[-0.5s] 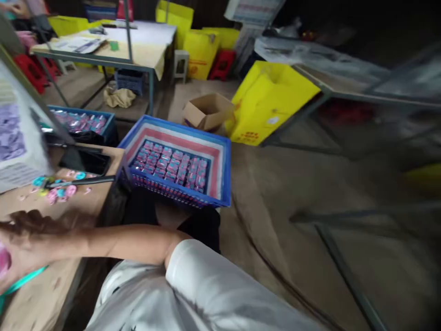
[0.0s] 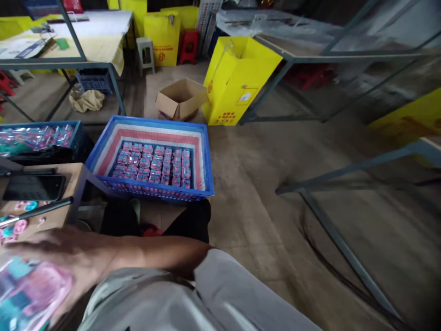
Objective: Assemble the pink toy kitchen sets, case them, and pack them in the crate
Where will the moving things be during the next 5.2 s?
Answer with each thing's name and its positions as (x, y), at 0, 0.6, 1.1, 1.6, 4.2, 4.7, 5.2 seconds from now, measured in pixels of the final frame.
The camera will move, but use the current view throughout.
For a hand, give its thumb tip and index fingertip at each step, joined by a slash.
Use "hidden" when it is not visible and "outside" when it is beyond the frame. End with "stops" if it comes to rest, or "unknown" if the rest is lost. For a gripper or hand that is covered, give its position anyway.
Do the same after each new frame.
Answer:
toy kitchen set in clear case: (31, 294) (158, 251) (165, 232) (170, 208) (141, 138) stops
toy kitchen set in clear case: hidden (118, 251) (135, 237) (144, 229) (130, 147) stops
right hand: (55, 307)/(16, 245) (178, 270)/(148, 223) (182, 258)/(165, 218) (184, 249)/(169, 210) (145, 158)/(145, 153) (167, 179)/(164, 182) (150, 221)/(146, 224)

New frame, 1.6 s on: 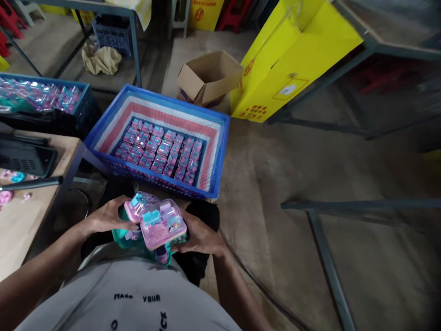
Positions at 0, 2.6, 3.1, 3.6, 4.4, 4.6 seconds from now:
toy kitchen set in clear case: (164, 229) (151, 116) (151, 116) (151, 116) hidden hidden
toy kitchen set in clear case: (136, 217) (139, 123) (139, 123) (139, 123) hidden hidden
left hand: (139, 227)/(137, 206) (141, 126)/(139, 126) unknown
right hand: (171, 256)/(164, 209) (152, 139)/(153, 134) (170, 168)/(167, 171) (143, 213)/(138, 215) (9, 304)/outside (32, 285)/(17, 273)

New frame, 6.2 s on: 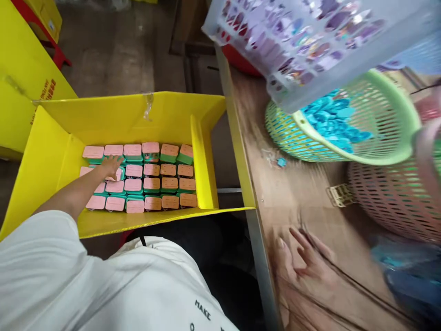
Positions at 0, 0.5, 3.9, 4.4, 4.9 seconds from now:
pink and teal toy kitchen: hidden hidden hidden (184, 129) outside
left hand: (119, 181)/(124, 162) (114, 182)/(118, 166) (171, 149)/(174, 140) unknown
right hand: (280, 239)/(286, 226) (138, 172)/(136, 168) unknown

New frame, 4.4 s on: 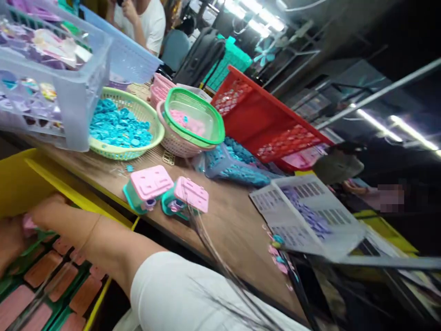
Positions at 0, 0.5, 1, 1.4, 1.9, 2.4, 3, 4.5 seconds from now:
pink and teal toy kitchen: (148, 188) (148, 188) (148, 188) (145, 184) (152, 185) (156, 181) (151, 175) (159, 168)
pink and teal toy kitchen: (186, 198) (186, 198) (186, 198) (217, 204) (228, 210) (215, 199) (231, 201) (228, 198)
pink and teal toy kitchen: hidden (185, 274) (198, 196) (238, 189) stops
pink and teal toy kitchen: (30, 223) (247, 236) (285, 243) (283, 248) (283, 248) (283, 248) (283, 248) (271, 216)
right hand: (41, 227)/(42, 228) (258, 257)/(260, 229) (292, 257)/(286, 214) (238, 223)/(236, 201) (251, 230)/(234, 194) (248, 226)/(237, 187) (246, 215)/(252, 199) (261, 221)/(275, 204)

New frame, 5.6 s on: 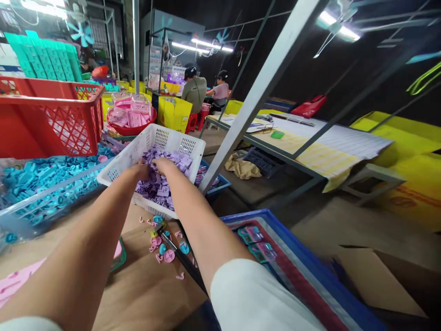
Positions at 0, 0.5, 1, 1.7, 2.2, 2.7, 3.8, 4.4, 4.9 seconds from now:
handful of purple plastic parts: hidden hidden (150, 154) (148, 158) (146, 158) (145, 156) (109, 324) stops
small purple plastic panel: hidden hidden hidden hidden hidden hidden (100, 235) (102, 235) (108, 240)
right hand: (157, 171)/(154, 166) (157, 172)/(152, 170) (148, 148)/(154, 153) (153, 156)/(151, 151) (150, 156)/(149, 151) (157, 151)/(155, 147) (103, 232)/(96, 238) (102, 236)/(95, 243) (115, 256)/(107, 248)

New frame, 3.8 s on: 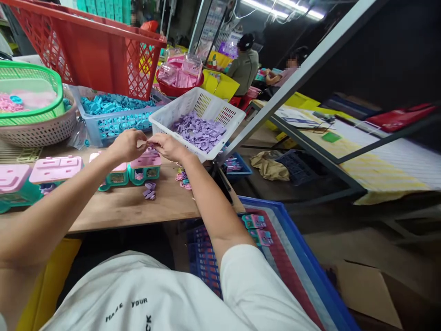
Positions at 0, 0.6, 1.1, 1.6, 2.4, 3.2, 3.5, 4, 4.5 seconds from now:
left hand: (147, 147)/(148, 146) (152, 152)/(155, 148) (147, 154)/(148, 144) (151, 179)/(151, 172) (125, 159)/(124, 151) (117, 153)/(115, 157) (120, 154)/(115, 158) (119, 154)/(116, 153) (136, 200)/(146, 196)
right hand: (151, 146)/(145, 149) (151, 146)/(144, 151) (161, 155)/(156, 150) (152, 186)/(149, 183) (120, 167)/(118, 152) (116, 154)/(119, 156) (119, 154)/(121, 156) (128, 157)/(127, 162) (136, 192)/(142, 186)

